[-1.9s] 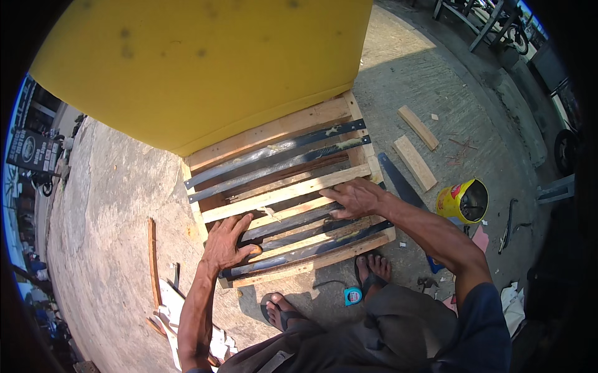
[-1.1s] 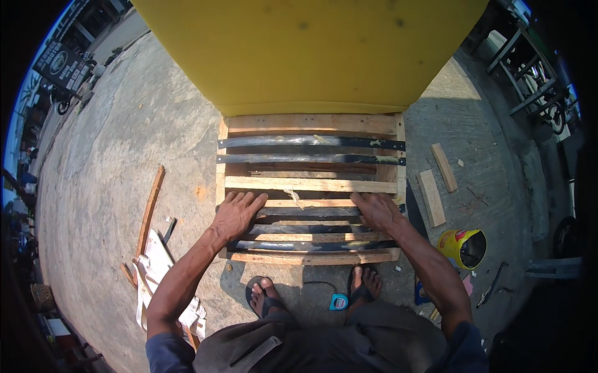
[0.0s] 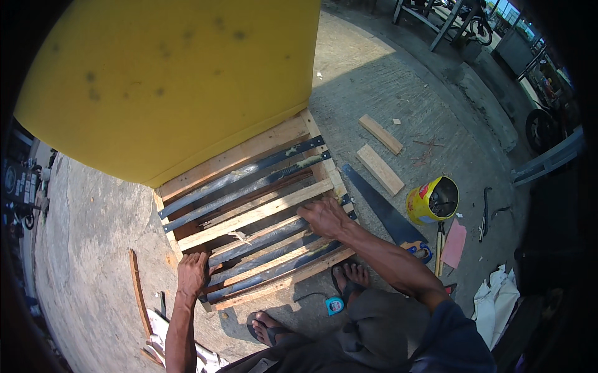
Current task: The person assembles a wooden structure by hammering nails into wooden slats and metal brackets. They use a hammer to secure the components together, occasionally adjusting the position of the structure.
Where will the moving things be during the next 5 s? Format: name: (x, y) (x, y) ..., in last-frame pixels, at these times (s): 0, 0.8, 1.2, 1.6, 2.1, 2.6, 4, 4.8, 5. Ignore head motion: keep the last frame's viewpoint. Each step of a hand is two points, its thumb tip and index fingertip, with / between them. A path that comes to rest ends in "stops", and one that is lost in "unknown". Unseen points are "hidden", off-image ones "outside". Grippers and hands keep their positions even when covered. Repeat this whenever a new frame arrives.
long narrow wooden slat: (257, 235) (268, 234) (263, 235) (264, 233) (269, 229) stops
left hand: (218, 268)/(204, 260) (308, 215)/(286, 218) (302, 209)/(288, 216) (314, 208)/(299, 214) (327, 224)/(316, 202) (322, 218)/(319, 203) (318, 220)/(318, 200) (316, 222)/(316, 204) (316, 224)/(317, 206)
right hand: (312, 217)/(309, 215) (311, 223)/(308, 213) (356, 234)/(358, 220) (346, 233)/(349, 216) (347, 236)/(350, 222) (355, 245)/(355, 235) (441, 197)/(441, 196) (344, 196)/(341, 197) (344, 198)/(342, 199)

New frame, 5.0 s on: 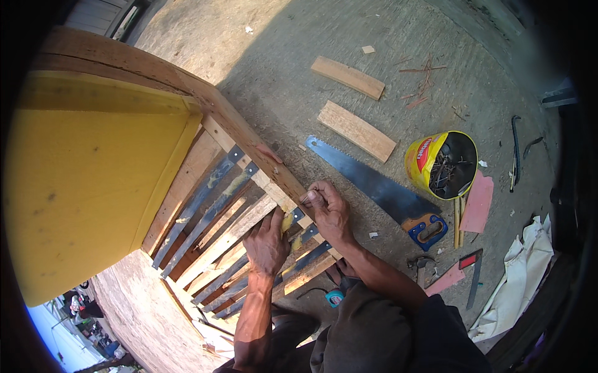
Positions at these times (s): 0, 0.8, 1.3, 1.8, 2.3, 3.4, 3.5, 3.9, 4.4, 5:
claw hammer with wooden handle: (421, 272) (419, 281) (391, 234) (391, 190) (386, 208) (379, 216) (382, 208) (367, 229) (353, 240) (386, 213)
long narrow wooden slat: (231, 256) (232, 271) (235, 274) (232, 269) (231, 273) (227, 281) stops
right hand: (309, 194)/(310, 193) (409, 263)/(419, 256) (387, 241)/(389, 222) (379, 202)/(374, 182) (376, 206)/(374, 182) (371, 219)/(371, 193) (358, 229)/(355, 203) (365, 221)/(363, 195) (356, 228)/(354, 201) (366, 222)/(369, 197)

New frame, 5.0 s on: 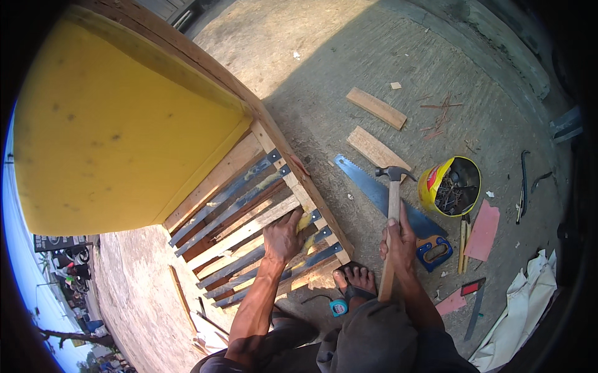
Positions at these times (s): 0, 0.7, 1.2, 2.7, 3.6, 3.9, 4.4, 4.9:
claw hammer with wooden handle: (393, 214) (358, 236) (369, 225) (390, 249) (390, 249) (390, 249) (369, 249) (373, 233)
metal nail: hidden hidden hidden hidden (454, 172) (374, 208) (330, 188) (319, 196)
left hand: (302, 228)/(300, 209) (300, 226)/(298, 209) (299, 229)/(299, 210) (298, 225)/(290, 215) (295, 231)/(293, 212) (320, 217)/(316, 196) (330, 189)/(325, 185) (321, 200)/(315, 197)
right hand: (377, 231)/(382, 211) (367, 232)/(369, 213) (371, 228)/(373, 209) (402, 232)/(406, 218) (453, 182)/(458, 180) (373, 215)/(376, 213) (359, 257)/(371, 247) (363, 246)/(368, 244)

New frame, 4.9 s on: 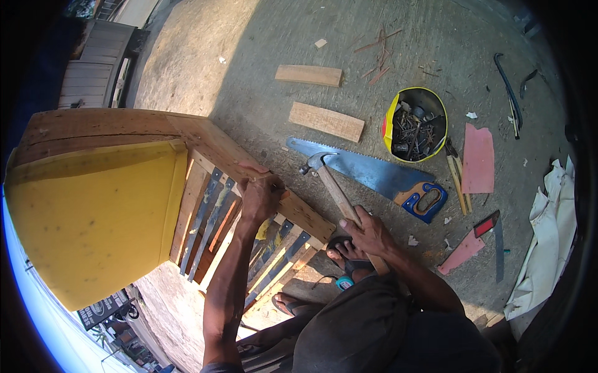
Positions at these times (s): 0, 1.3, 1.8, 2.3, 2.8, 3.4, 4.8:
claw hammer with wooden handle: (346, 207) (346, 200) (355, 194) (333, 223) (415, 184) (366, 183) (323, 226)
left hand: (286, 192)/(280, 191) (264, 210)/(255, 196) (271, 239)/(254, 222) (263, 241)/(256, 225) stops
right hand: (343, 223)/(351, 218) (352, 215)/(353, 200) (346, 222)/(351, 204) (342, 238)/(346, 224) (363, 222)/(369, 215) (353, 227)/(359, 218) (335, 240)/(341, 230)

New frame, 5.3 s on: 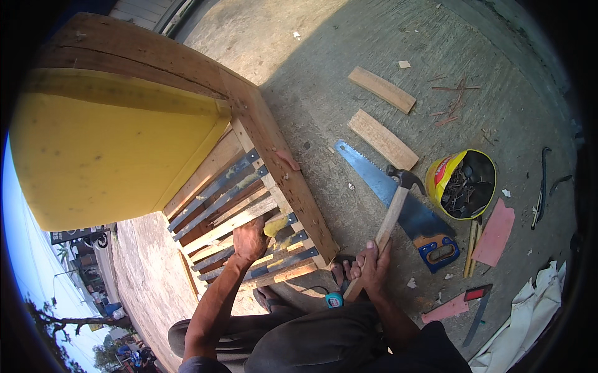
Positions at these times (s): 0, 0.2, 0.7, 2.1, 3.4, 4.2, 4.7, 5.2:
wooden chair frame with yellow foam back: (201, 173) (201, 173) (201, 173) (201, 173) (156, 169) (214, 99) (214, 117) (268, 61)
claw hammer with wooden handle: (388, 224) (365, 221) (338, 242) (371, 219) stops
wide wooden offcut: (383, 140) (383, 140) (383, 140) (419, 102) (439, 118) stops
left hand: (271, 232)/(265, 219) (270, 232)/(268, 215) (269, 234)/(265, 221) (203, 266)/(199, 256) (147, 286)/(156, 286) (75, 264)/(95, 270) (101, 271)/(109, 269) (83, 314)/(100, 283)
right hand: (353, 251)/(359, 246) (350, 253)/(357, 247) (344, 258)/(349, 255) (359, 170)/(375, 138) (313, 222)/(315, 216) (509, 220)/(542, 211) unknown

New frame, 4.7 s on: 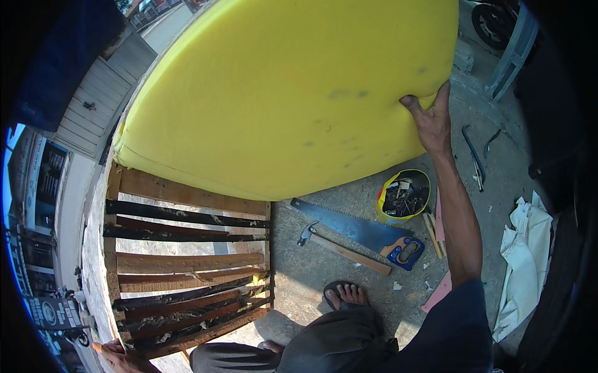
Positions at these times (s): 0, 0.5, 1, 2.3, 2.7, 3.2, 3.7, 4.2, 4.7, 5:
wooden chair frame with yellow foam back: (210, 182) (246, 139) (245, 151) (227, 136) (236, 142) stops
claw hammer with wooden handle: (343, 250) (343, 250) (343, 250) (343, 250) (335, 248) (341, 262) (332, 269) (332, 269) (338, 263) (342, 257)
bent metal nail: hidden hidden (434, 169) (379, 258) (295, 267) (300, 263) stops
left hand: (101, 341)/(109, 343) (103, 348)/(120, 323) (139, 363)/(127, 349) (143, 243)/(131, 235) (278, 282)/(275, 275) (302, 280)/(292, 266) (303, 278)/(294, 265) (302, 276)/(293, 263) (304, 275)/(294, 263) (299, 272)/(292, 262)
right hand: (402, 95)/(424, 72) (409, 177)/(414, 157) (432, 171)/(431, 171) (384, 257)/(386, 253) (329, 253)/(328, 241) (344, 272)/(344, 258) (341, 279)/(330, 262) (342, 277)/(329, 263) (344, 273)/(333, 258) (348, 270)/(342, 252)

